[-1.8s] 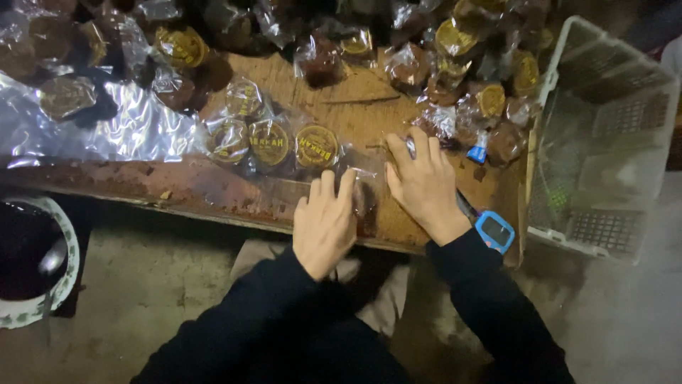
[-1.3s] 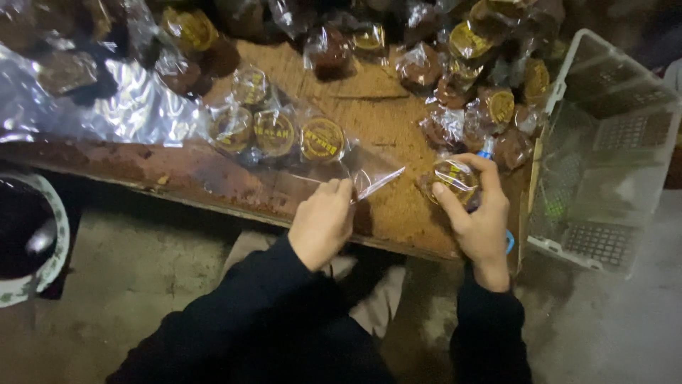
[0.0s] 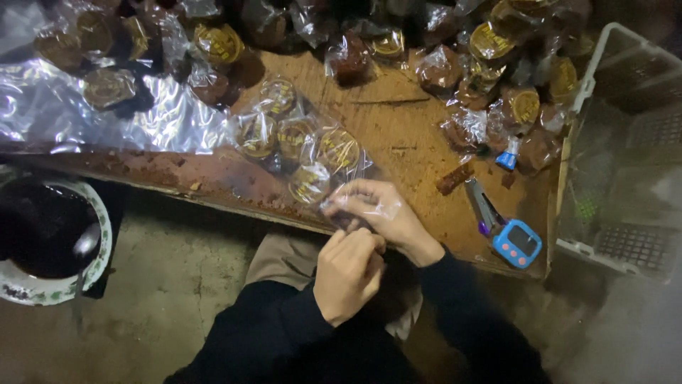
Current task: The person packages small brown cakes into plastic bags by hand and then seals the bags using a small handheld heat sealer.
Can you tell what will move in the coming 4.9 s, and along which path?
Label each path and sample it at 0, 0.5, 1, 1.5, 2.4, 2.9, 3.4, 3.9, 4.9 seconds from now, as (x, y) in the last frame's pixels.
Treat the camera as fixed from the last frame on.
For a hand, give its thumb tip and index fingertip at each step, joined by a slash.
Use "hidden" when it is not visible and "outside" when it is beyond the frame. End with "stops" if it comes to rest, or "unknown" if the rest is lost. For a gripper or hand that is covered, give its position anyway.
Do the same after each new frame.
clear plastic bag filled with cakes: (311, 155) (301, 147) (302, 147) (308, 153) (377, 195) (386, 226) (369, 239) (371, 235) (379, 231)
wrapped brown cake with gold label: (310, 185) (305, 174) (300, 166) (300, 166) hidden hidden hidden hidden hidden
left hand: (369, 253)/(379, 251) (361, 187)/(365, 130) (378, 211)/(391, 147) (375, 199)/(390, 135) (374, 170)/(385, 169) (353, 231)/(352, 247) (371, 192)/(360, 161) (365, 235)/(364, 188) (368, 224)/(353, 217)
right hand: (336, 201)/(332, 203) (345, 211)/(354, 183) (346, 193)/(351, 172) (348, 178)/(347, 165) (491, 175)/(445, 98) (349, 233)/(442, 168) (360, 256)/(364, 253) (373, 207)/(382, 204) (367, 205)/(382, 194)

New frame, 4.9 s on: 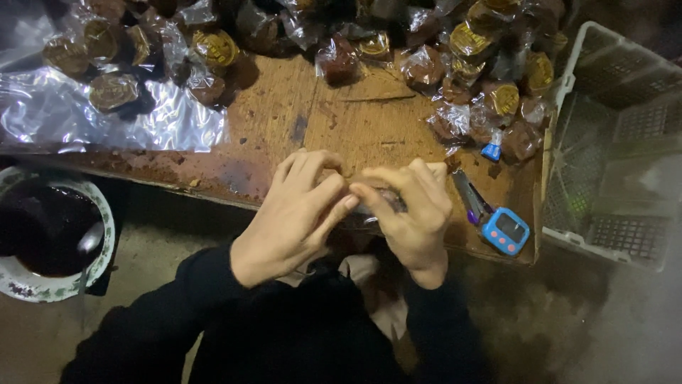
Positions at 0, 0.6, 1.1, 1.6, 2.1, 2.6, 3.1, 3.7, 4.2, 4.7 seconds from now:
clear plastic bag filled with cakes: (362, 203) (352, 202) (367, 201) (363, 188) (370, 193) (375, 191) (373, 190) (362, 192) (353, 192) (362, 195)
small metal and purple stapler-like sealer: (470, 197) (470, 197) (470, 197) (462, 184) (416, 203) (464, 202) (443, 190) (416, 183) (411, 195) (434, 199)
left hand: (354, 200)/(341, 198) (355, 189)/(341, 205) (364, 214)/(367, 198) (356, 193)/(355, 185) (361, 190)/(358, 186) (373, 196)/(369, 186) (382, 199)/(377, 193) (380, 193)/(376, 185) (371, 200)/(370, 192) (382, 201)/(379, 199)
right hand: (353, 185)/(367, 174) (358, 214)/(362, 193) (366, 206)/(397, 209) (445, 196)/(466, 172) (382, 212)/(378, 181) (451, 163)/(446, 149) (479, 174)/(471, 154) (462, 173)/(412, 168) (468, 198)/(393, 178) (515, 208)/(439, 179)

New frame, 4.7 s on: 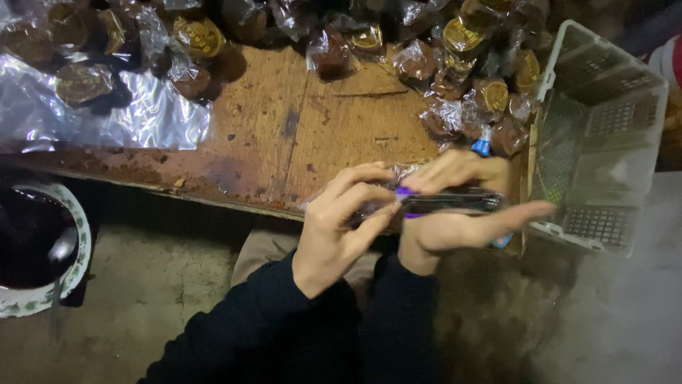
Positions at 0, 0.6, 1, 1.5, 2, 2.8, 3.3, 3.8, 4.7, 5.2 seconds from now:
clear plastic bag filled with cakes: (373, 198) (361, 167) hidden hidden hidden hidden hidden hidden hidden hidden
small metal and purple stapler-like sealer: (448, 202) (439, 193) (437, 201) (463, 181) (458, 189) stops
clear plastic bag: hidden hidden hidden hidden hidden hidden hidden hidden (193, 97) (209, 119)
wrapped brown cake with gold label: (197, 36) (197, 36) (197, 36) (197, 36) (197, 36) (197, 36) (197, 36) (197, 36) (273, 61) (337, 101)
wrapped brown cake with gold label: (329, 53) (329, 53) (329, 53) (329, 53) hidden hidden (339, 83) (346, 83) (347, 154) (355, 135)
left hand: (394, 205)/(390, 202) (362, 204)/(341, 155) (206, 25)/(185, 11) (213, 73)/(208, 63) (195, 125)/(191, 129) (194, 135)/(183, 135) (131, 57)/(103, 75) unknown
right hand: (536, 213)/(456, 183) (453, 158)/(435, 172) (440, 164)/(428, 179) (449, 166)/(449, 166) (264, 77)/(259, 66) (306, 57)/(309, 44) (330, 107)/(341, 71) (338, 107)/(351, 80) (346, 146)/(325, 140) (352, 84)/(342, 71)

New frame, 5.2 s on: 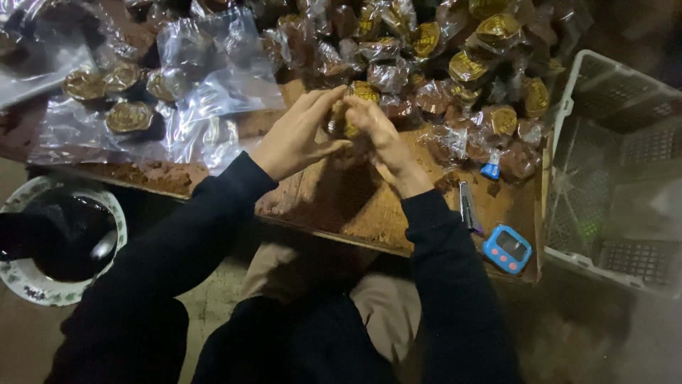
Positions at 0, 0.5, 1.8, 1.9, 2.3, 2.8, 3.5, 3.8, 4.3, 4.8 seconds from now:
clear plastic bag: (229, 133) (253, 156) (280, 160) (278, 167) (285, 176) (280, 161) (285, 155) (283, 152) stops
wrapped brown cake with gold label: (346, 121) (353, 161) (378, 176) (378, 177) (343, 192) (316, 151) (298, 127) stops
wrapped brown cake with gold label: (363, 152) (371, 135) (371, 135) (371, 135) (371, 135) (371, 135) (371, 135) (371, 135) (367, 134) (413, 116)
left hand: (337, 145)/(343, 88) (270, 197)/(284, 168) (312, 188)/(298, 180) (310, 204)/(302, 187) (322, 209)/(318, 193) (301, 205)/(310, 174) (305, 207)/(321, 153) (304, 206)/(317, 157) (306, 215)/(322, 159) (303, 212)/(323, 157)
right hand: (359, 105)/(353, 95) (333, 174)/(330, 151) (367, 181)/(377, 159) (371, 191)/(377, 163) (352, 211)/(348, 193) (341, 159)/(337, 143) (329, 199)/(334, 184) (315, 210)/(309, 194) (367, 154)/(355, 126) (401, 119)/(419, 95)

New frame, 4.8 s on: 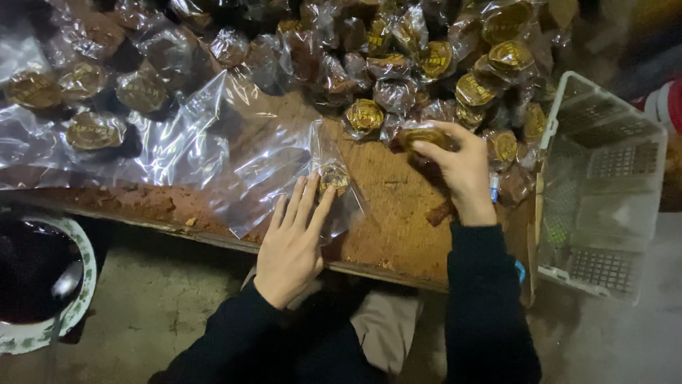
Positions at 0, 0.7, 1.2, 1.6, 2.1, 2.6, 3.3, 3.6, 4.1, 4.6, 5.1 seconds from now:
clear plastic bag: (290, 179) (290, 179) (287, 186) (304, 186) (300, 176) (307, 185) (298, 185) (297, 190) (304, 182) (329, 189) (331, 189)
wrapped brown cake with gold label: (334, 178) (334, 178) (334, 178) (334, 178) (334, 178) (334, 178) (334, 178) (334, 178) (334, 178) (334, 178) (351, 181)
wrapped brown cake with gold label: (423, 142) (382, 174) (403, 199) (328, 229) (323, 210) (314, 194) (308, 192) (310, 195) (312, 200) (314, 205) (316, 209)
left hand: (307, 242)/(333, 187) (311, 242)/(333, 189) (323, 240)/(323, 181) (298, 232)/(323, 164) (284, 224)/(280, 198) (288, 226)/(274, 229) (349, 262)/(334, 262) (362, 214)/(361, 173) (341, 188)/(342, 152) (312, 176)/(300, 144) (312, 195)/(295, 149)
right hand: (412, 146)/(430, 121) (371, 190)/(370, 162) (388, 216)/(390, 192) (321, 227)/(316, 204) (314, 199)/(316, 183) (312, 200)/(313, 170) (316, 218)/(307, 170) (343, 221)/(338, 208) (323, 218)/(341, 182) (332, 219)/(343, 205) (328, 234)/(341, 207)

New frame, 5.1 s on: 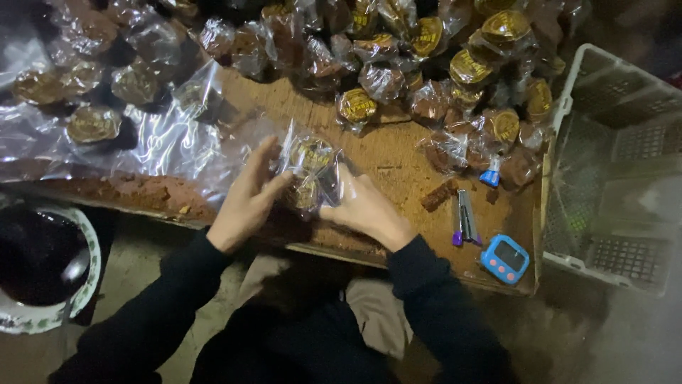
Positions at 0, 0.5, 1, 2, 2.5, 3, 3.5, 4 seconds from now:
clear plastic bag: (293, 165) (290, 151) (322, 215) (322, 215) (322, 215) (281, 190) (267, 183) (228, 176)
wrapped brown cake with gold label: (313, 157) (303, 141) stops
wrapped brown cake with gold label: (303, 193) (295, 179) hidden hidden hidden (281, 170) stops
wrapped brown cake with gold label: (356, 107) (356, 107) (360, 100) (430, 172) (423, 173) (417, 203) (354, 196) (316, 188)
left hand: (294, 177)/(278, 132) (292, 168)/(285, 116) (357, 113)/(356, 87) (409, 136)/(399, 122) (404, 166)/(411, 148) (336, 214)/(335, 175) (312, 224)/(322, 190) (318, 228)/(324, 200)
right hand: (316, 218)/(330, 191) (289, 211)/(322, 153) (407, 188)/(408, 184) (423, 183)/(442, 158) (410, 192)/(423, 167) (418, 208)/(410, 177) (347, 179)/(335, 163) (326, 185)/(322, 156)

